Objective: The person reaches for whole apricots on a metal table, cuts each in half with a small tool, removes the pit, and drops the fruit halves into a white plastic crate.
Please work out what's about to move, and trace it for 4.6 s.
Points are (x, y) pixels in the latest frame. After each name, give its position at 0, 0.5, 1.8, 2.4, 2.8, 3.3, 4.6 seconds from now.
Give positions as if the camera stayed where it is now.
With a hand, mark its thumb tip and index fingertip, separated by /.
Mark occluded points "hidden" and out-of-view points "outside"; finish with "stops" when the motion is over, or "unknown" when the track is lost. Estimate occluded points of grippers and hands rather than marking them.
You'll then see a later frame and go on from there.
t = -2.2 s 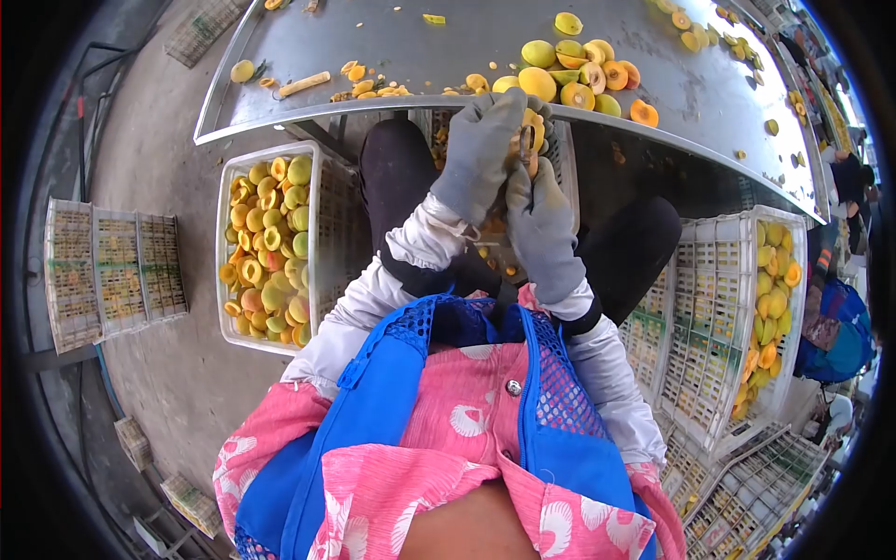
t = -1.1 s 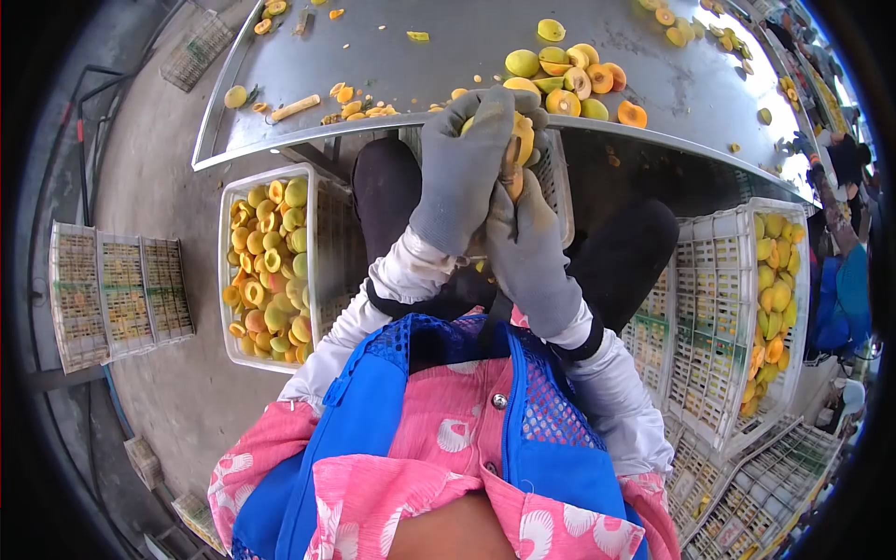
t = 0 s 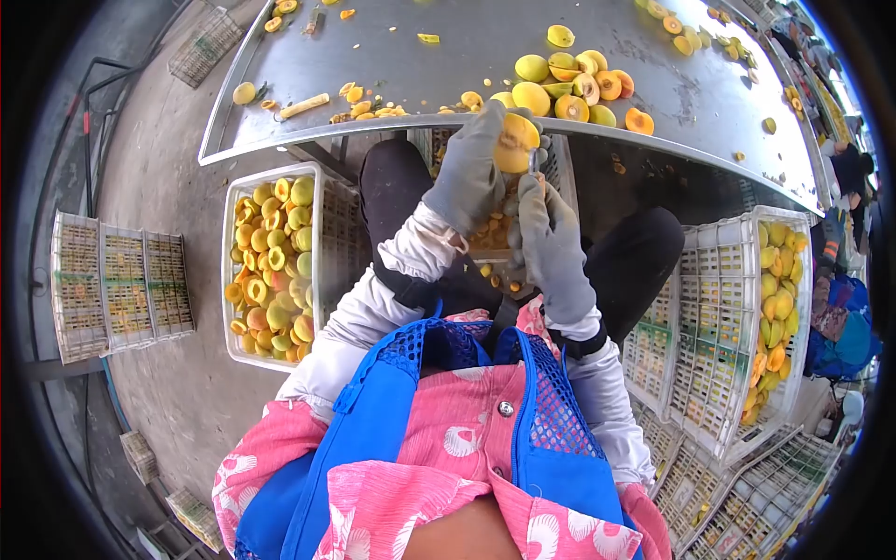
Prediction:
small pitting knife: (536, 168) (521, 160) (482, 212) (485, 204) (475, 194) (496, 226) (522, 181)
yellow apricot half: (514, 143) (512, 133) (495, 147) (504, 169) (500, 158) hidden hidden
left hand: (500, 116)/(522, 113) (481, 105)/(507, 104) (480, 107)/(504, 131) (498, 140)/(516, 155) (467, 132)/(493, 145) (272, 205)/(274, 201) (418, 96)/(422, 78)
right hand: (526, 184)/(515, 205) (509, 176)/(509, 183) (483, 170)/(475, 226) (496, 188)/(489, 225) (490, 180)/(481, 213) (499, 214)/(493, 241) (514, 186)/(530, 196)

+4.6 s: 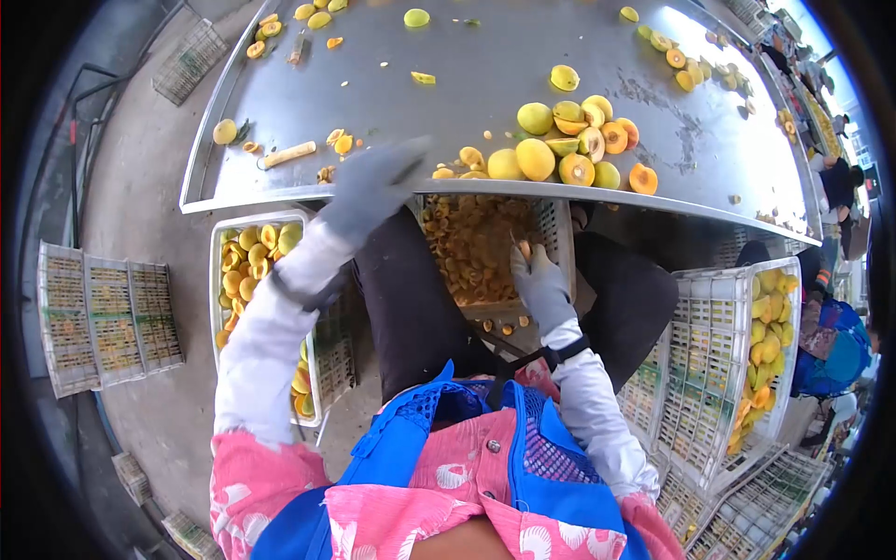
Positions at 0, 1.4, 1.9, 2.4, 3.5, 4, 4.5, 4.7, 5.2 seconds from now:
small pitting knife: (522, 248) (550, 251) (543, 255) (538, 267) (544, 262) (525, 316) (519, 315) (514, 306) (490, 292)
greenish-yellow apricot half: (535, 118) (529, 219) (541, 235) (539, 239) (547, 244) (533, 258) (545, 261) (539, 265) (508, 265)
left hand: (418, 168)/(422, 145) (515, 190)/(526, 193) (537, 218)/(549, 216) (540, 222)/(539, 220) (530, 213)/(559, 211) (536, 229)/(544, 236) (544, 239)/(546, 247) (542, 242)/(543, 261) (500, 244)/(504, 258)
right hand: (515, 255)/(530, 262) (540, 265)/(544, 273) (527, 272)/(516, 286) (530, 272)/(514, 275) (531, 273)/(517, 283) (524, 289)/(511, 326) (530, 287)/(515, 330) (525, 282)/(513, 326) (500, 267)/(487, 311)

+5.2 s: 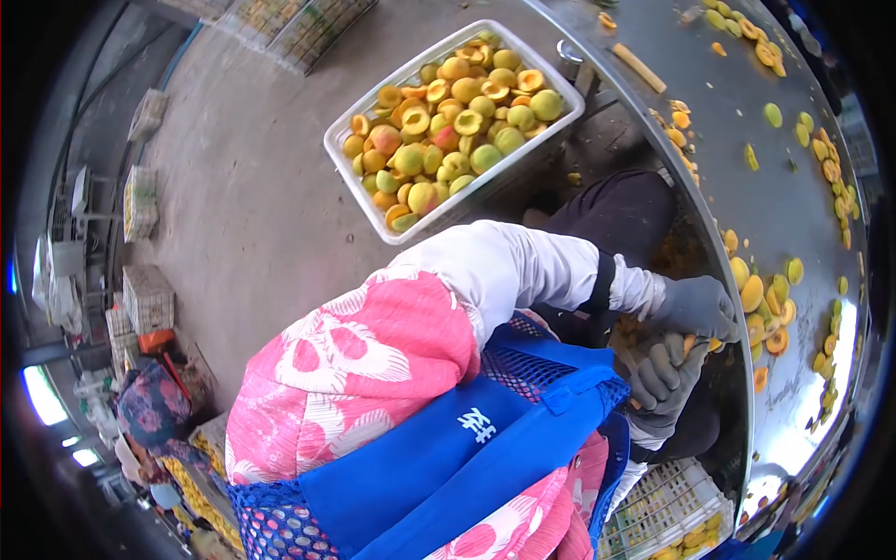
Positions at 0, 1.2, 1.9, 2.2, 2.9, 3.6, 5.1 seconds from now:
small pitting knife: (687, 343) (678, 336) (643, 344) (682, 304) (702, 325) (648, 342) (729, 377)
greenish-yellow apricot half: (714, 343) (706, 318) (676, 211) (659, 194) hidden hidden hidden
large orange-yellow apricot half: (752, 293) (752, 293) (752, 293) (752, 293) (752, 293) (752, 293) (746, 358)
left hand: (735, 332)/(718, 337) (729, 290)/(723, 318) (663, 162)/(701, 203) (646, 149)/(683, 181) (534, 71)/(532, 76) (498, 61)/(482, 44) (769, 335)/(765, 343)
right hand: (706, 336)/(678, 352) (701, 325)/(666, 339) (635, 341)/(647, 340) (661, 298)/(664, 303) (681, 311)/(692, 312) (639, 331)/(646, 334) (719, 380)/(704, 377)

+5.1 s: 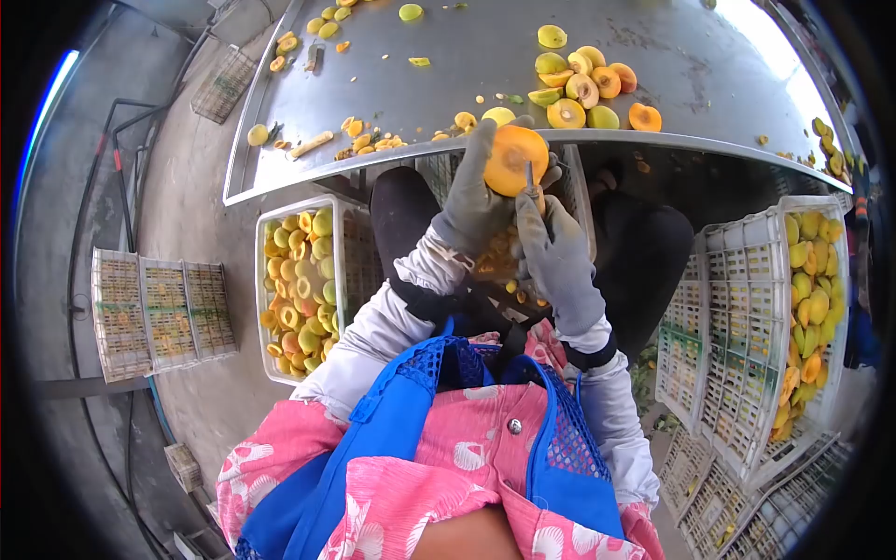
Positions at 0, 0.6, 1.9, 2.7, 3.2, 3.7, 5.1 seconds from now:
small pitting knife: (533, 188) (520, 206) (481, 240) (478, 244) (523, 253) (495, 258) (514, 246)
large orange-yellow apricot half: (515, 160) (510, 186) (490, 199) (494, 201) (394, 210) (304, 348) hidden
left hand: (482, 128)/(522, 123) (472, 154)/(509, 144) (486, 168)/(502, 174) (469, 168)/(500, 183) (353, 196)/(397, 179) (285, 348)/(289, 347) (289, 285)/(272, 290)
right hand: (520, 206)/(519, 221) (501, 227)/(515, 229) (475, 230)/(474, 270) (482, 219)/(480, 256) (512, 234)/(513, 259) (487, 258)/(497, 276) (503, 250)/(504, 271)

